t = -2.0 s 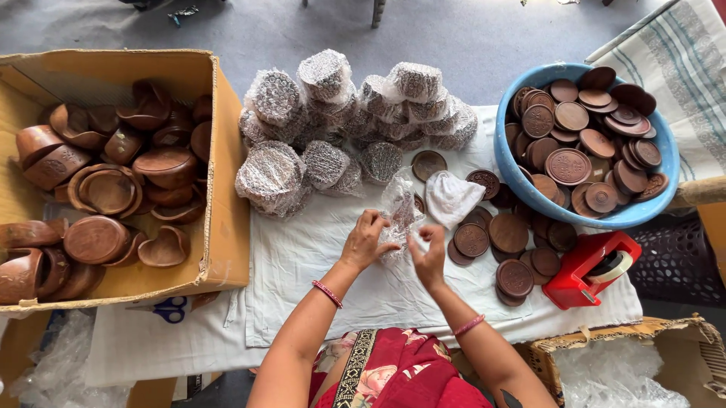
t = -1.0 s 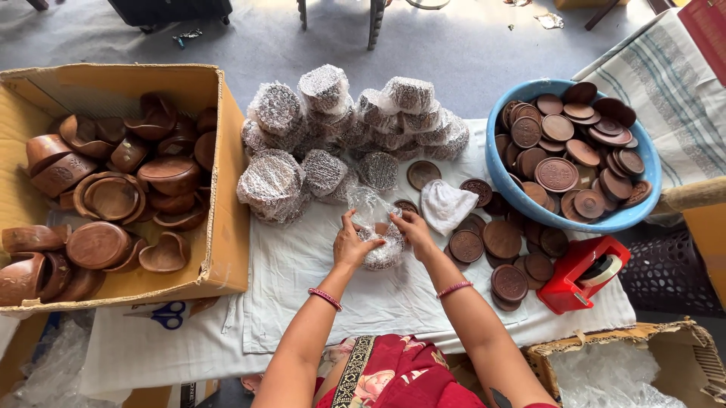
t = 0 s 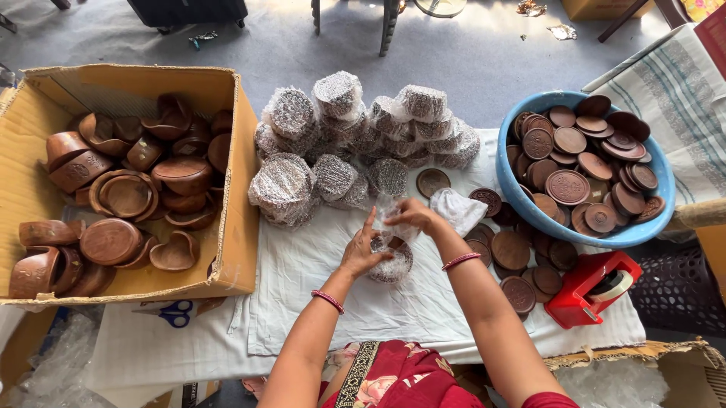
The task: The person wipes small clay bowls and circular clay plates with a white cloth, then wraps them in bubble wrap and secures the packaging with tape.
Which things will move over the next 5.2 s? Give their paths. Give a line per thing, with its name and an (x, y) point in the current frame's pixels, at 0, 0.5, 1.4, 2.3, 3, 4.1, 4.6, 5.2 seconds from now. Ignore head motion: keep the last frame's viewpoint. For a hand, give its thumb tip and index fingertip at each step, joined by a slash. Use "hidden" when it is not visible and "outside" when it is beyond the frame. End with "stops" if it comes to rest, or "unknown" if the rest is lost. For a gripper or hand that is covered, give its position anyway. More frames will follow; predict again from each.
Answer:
left hand: (394, 259)/(371, 206) (394, 255)/(397, 241) (381, 254)/(372, 239) (372, 262)/(371, 259) (372, 256)/(391, 245) (374, 255)/(380, 255) stops
right hand: (386, 219)/(391, 207) (425, 206)/(420, 208) (391, 242)/(391, 235) (395, 256)/(388, 243) (392, 267)/(388, 258) (400, 265)/(402, 257) (395, 265)/(396, 251) (394, 260)/(393, 259)

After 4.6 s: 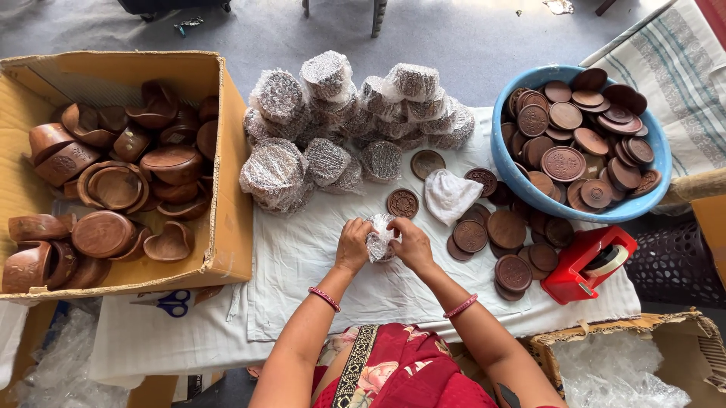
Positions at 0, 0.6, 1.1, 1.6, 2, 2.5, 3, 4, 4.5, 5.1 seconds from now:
left hand: (369, 235)/(374, 232) (373, 236)/(373, 234) (374, 251)/(377, 239) (376, 255)/(381, 234) (382, 260)/(383, 238) (385, 262)/(383, 224) (384, 262)/(383, 222) (381, 261)/(390, 229) (372, 250)/(393, 235) (378, 260)/(385, 226)
right hand: (391, 242)/(391, 228) (390, 237)/(388, 236) (386, 256)/(383, 251) (389, 254)/(383, 246) (398, 253)/(395, 243) (397, 228)/(394, 222) (393, 225)/(390, 219) (399, 257)/(388, 247) (388, 273)/(388, 264) (384, 245)/(385, 240)

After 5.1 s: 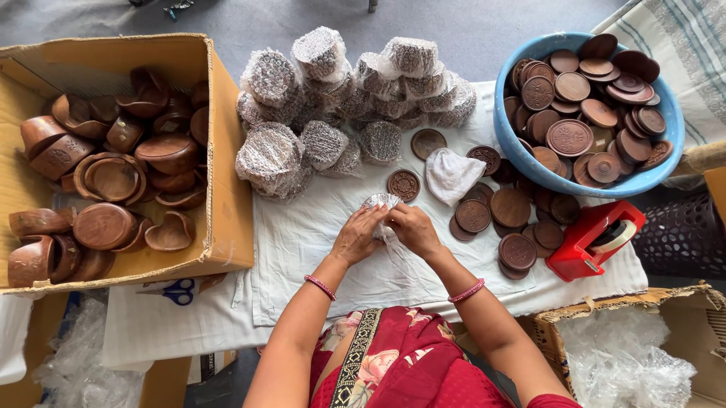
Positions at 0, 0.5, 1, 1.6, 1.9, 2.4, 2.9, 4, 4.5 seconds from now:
left hand: (381, 243)/(387, 208) (384, 247)/(385, 208) (381, 242)/(383, 219) (382, 228)/(379, 221) (383, 230)/(382, 218) (379, 242)/(386, 212) (376, 233)/(385, 212) (389, 227)/(396, 214) (385, 232)/(395, 220)
right hand: (386, 228)/(387, 222) (384, 247)/(381, 224) (390, 231)/(386, 226) (386, 236)/(386, 223) (388, 227)/(385, 218) (388, 244)/(386, 238) (391, 234)/(392, 229) (559, 236)/(601, 230) (604, 257)/(597, 261)

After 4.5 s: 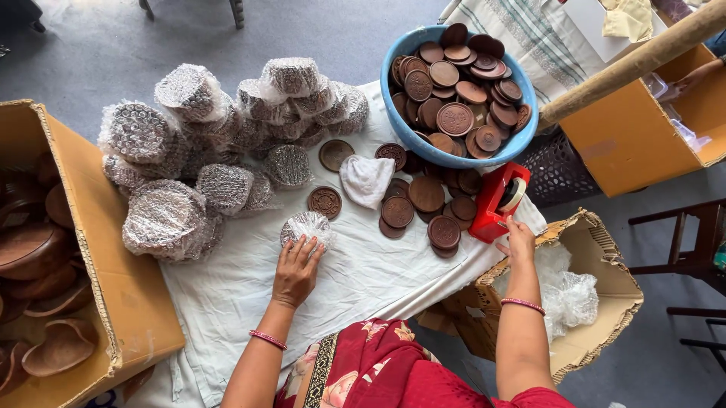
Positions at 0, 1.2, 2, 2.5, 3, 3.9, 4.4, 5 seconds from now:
left hand: (315, 260)/(322, 246) (313, 262)/(318, 246) (311, 264)/(318, 249) (308, 262)/(309, 255) (310, 265)/(305, 252) (310, 265)/(310, 243) stops
right hand: (509, 216)/(505, 221) (494, 235)/(494, 232) (363, 242)/(361, 243) (316, 246)/(318, 253) (317, 245)/(323, 259) (320, 255)/(325, 259) (325, 262)/(335, 251) (324, 256)/(333, 254)

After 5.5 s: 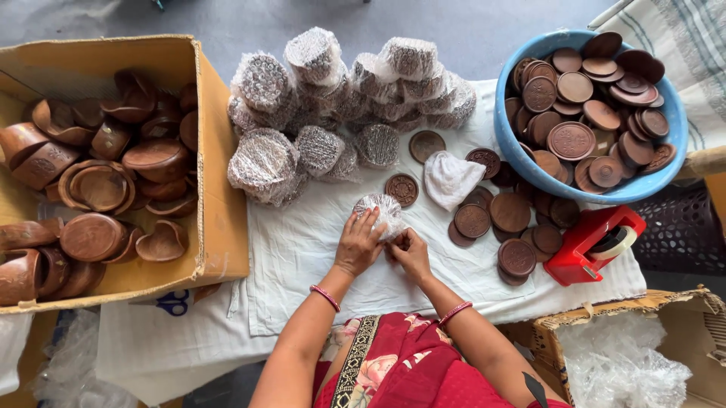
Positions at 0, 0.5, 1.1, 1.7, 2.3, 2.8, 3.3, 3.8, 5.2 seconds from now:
bubble-wrapped clay bowl: (379, 216) (378, 219) (381, 204) (366, 132) (365, 128) (359, 128) (372, 133) stops
white wiping cloth: (450, 179) (450, 179) (450, 179) (450, 179) (450, 179) (450, 179) (450, 179) (450, 179) (409, 204)
small brown clay bowl: (157, 160) (157, 160) (157, 160) (157, 160) (157, 160) (157, 160) (157, 160) (157, 160) (387, 217)
left hand: (382, 241)/(384, 223) (384, 243)/(386, 206) (359, 195)/(379, 191) (337, 201)/(344, 199) (326, 222)/(334, 219) (327, 222)/(333, 223) (188, 202)/(192, 197) (181, 199)/(180, 194) (358, 205)/(371, 204)
right hand: (389, 240)/(398, 242) (388, 246)/(396, 245) (377, 242)/(407, 182) (375, 159)/(356, 96) (376, 156)/(349, 108) (372, 157)/(344, 109) (376, 228)/(368, 208) (377, 235)/(369, 223) (420, 213)/(416, 196)

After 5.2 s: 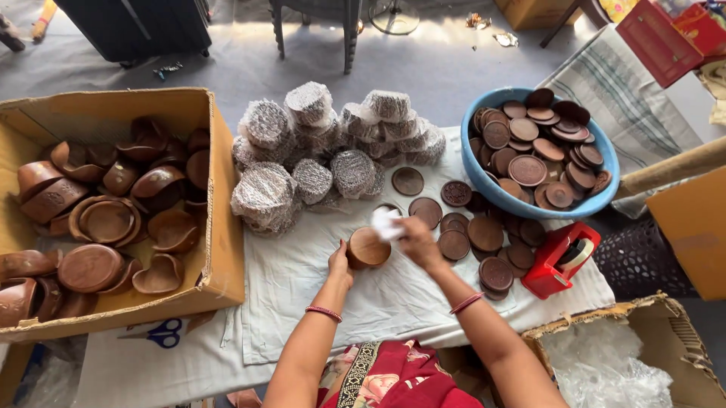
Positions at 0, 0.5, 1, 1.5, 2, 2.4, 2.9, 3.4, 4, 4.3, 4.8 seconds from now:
white wiping cloth: (387, 223) (376, 237) (360, 237) (356, 254) (350, 233) (358, 240) (370, 241) (357, 242) (356, 242) (373, 245) (358, 243)
small brown clay bowl: (369, 247) (360, 254) (357, 255) (370, 255) (354, 253) (363, 256) (363, 258) (361, 253) stops
left hand: (342, 237)/(354, 238) (341, 239)/(353, 237) (340, 244)/(347, 245) (323, 245)/(357, 244) (337, 246)/(352, 247) (347, 253)/(353, 248) (347, 248)/(353, 243) (328, 239)/(354, 235) (327, 240)/(355, 241) (347, 240)/(357, 236) (332, 237)/(350, 236)
right hand: (399, 238)/(393, 222) (368, 270)/(375, 237) (361, 267)/(360, 237) (368, 287)/(358, 276) (347, 239)/(351, 215) (360, 277)/(343, 258) (373, 252)/(377, 228) (349, 239)/(350, 221) (343, 245)/(347, 234) (371, 255)/(374, 229) (345, 237)/(347, 227)

